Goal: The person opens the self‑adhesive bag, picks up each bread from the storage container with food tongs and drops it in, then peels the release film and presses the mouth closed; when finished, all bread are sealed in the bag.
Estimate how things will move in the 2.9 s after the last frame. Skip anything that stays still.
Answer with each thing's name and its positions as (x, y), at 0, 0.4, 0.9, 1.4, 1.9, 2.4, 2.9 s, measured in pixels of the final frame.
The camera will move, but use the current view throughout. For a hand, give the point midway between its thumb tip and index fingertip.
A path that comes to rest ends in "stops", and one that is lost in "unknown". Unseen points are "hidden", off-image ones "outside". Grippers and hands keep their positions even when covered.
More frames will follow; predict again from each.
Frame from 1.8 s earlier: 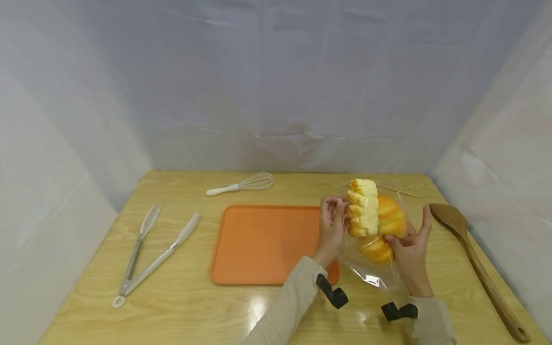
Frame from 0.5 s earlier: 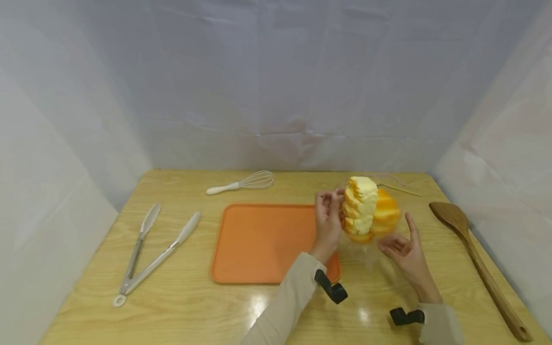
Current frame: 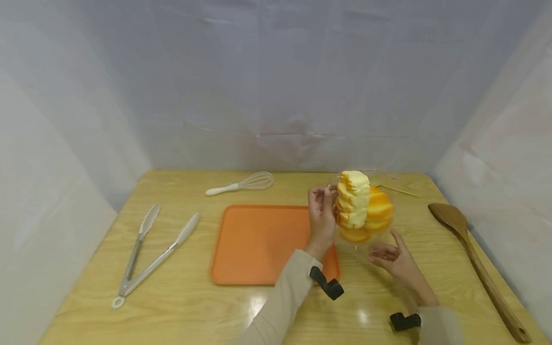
clear plastic bag of bread rolls: (364, 208) (364, 205) (374, 217) (379, 220) (380, 229) (380, 215) hidden
left hand: (321, 190) (321, 189) (331, 199) (331, 202) (340, 215) (344, 196) unknown
right hand: (373, 234) (379, 233) (392, 217) (404, 212) (406, 217) (410, 209) unknown

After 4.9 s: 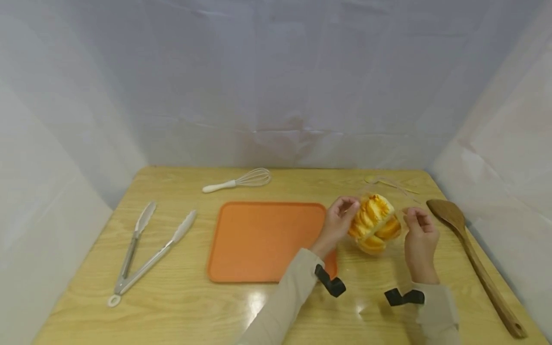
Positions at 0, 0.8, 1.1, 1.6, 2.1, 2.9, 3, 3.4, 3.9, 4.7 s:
clear plastic bag of bread rolls: (376, 223) (377, 222) (371, 230) (372, 229) (369, 232) (370, 233) (370, 233) (380, 231) (379, 233) (366, 237)
left hand: (348, 202) (342, 199) (337, 203) (338, 205) stops
right hand: (399, 208) (416, 207) (406, 212) (409, 207) (406, 206) (368, 204) (353, 206) (340, 203) (339, 205) (349, 200)

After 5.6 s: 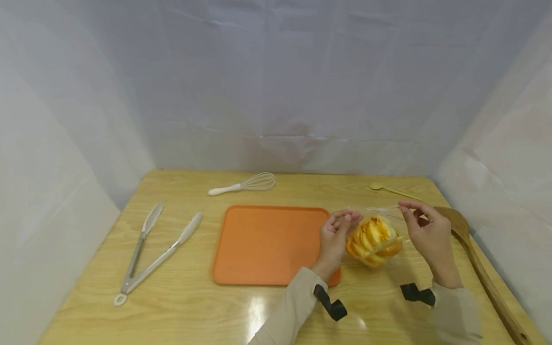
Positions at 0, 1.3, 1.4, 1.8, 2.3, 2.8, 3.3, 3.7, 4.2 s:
thin clear release film strip: (387, 208) (443, 233) (448, 235) (433, 253) (422, 254) stops
left hand: (343, 211) (334, 208) (335, 208) (333, 208) (333, 207) (333, 207) (334, 207) (334, 208) (337, 209)
right hand: (389, 206) (464, 235) (465, 236) (454, 244) (426, 259) (415, 234) (402, 225) (409, 224) (407, 225)

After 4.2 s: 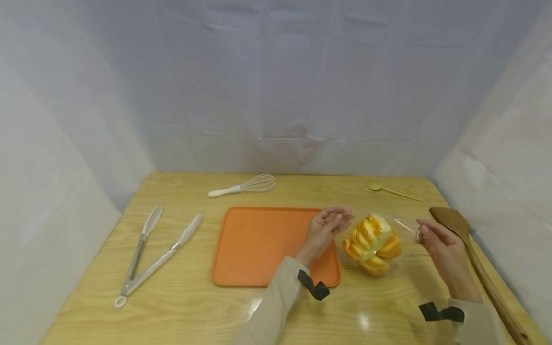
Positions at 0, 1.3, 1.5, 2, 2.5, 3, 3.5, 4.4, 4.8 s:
right hand: (407, 226) (405, 222) (406, 220) (409, 222) (411, 230) (398, 228) (396, 225) (361, 213) (372, 217)

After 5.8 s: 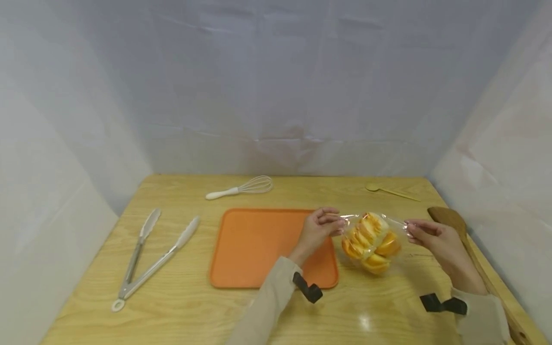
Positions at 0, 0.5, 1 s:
clear plastic bag of bread rolls: (372, 243) (381, 263) (377, 260)
left hand: (333, 216) (338, 229) unknown

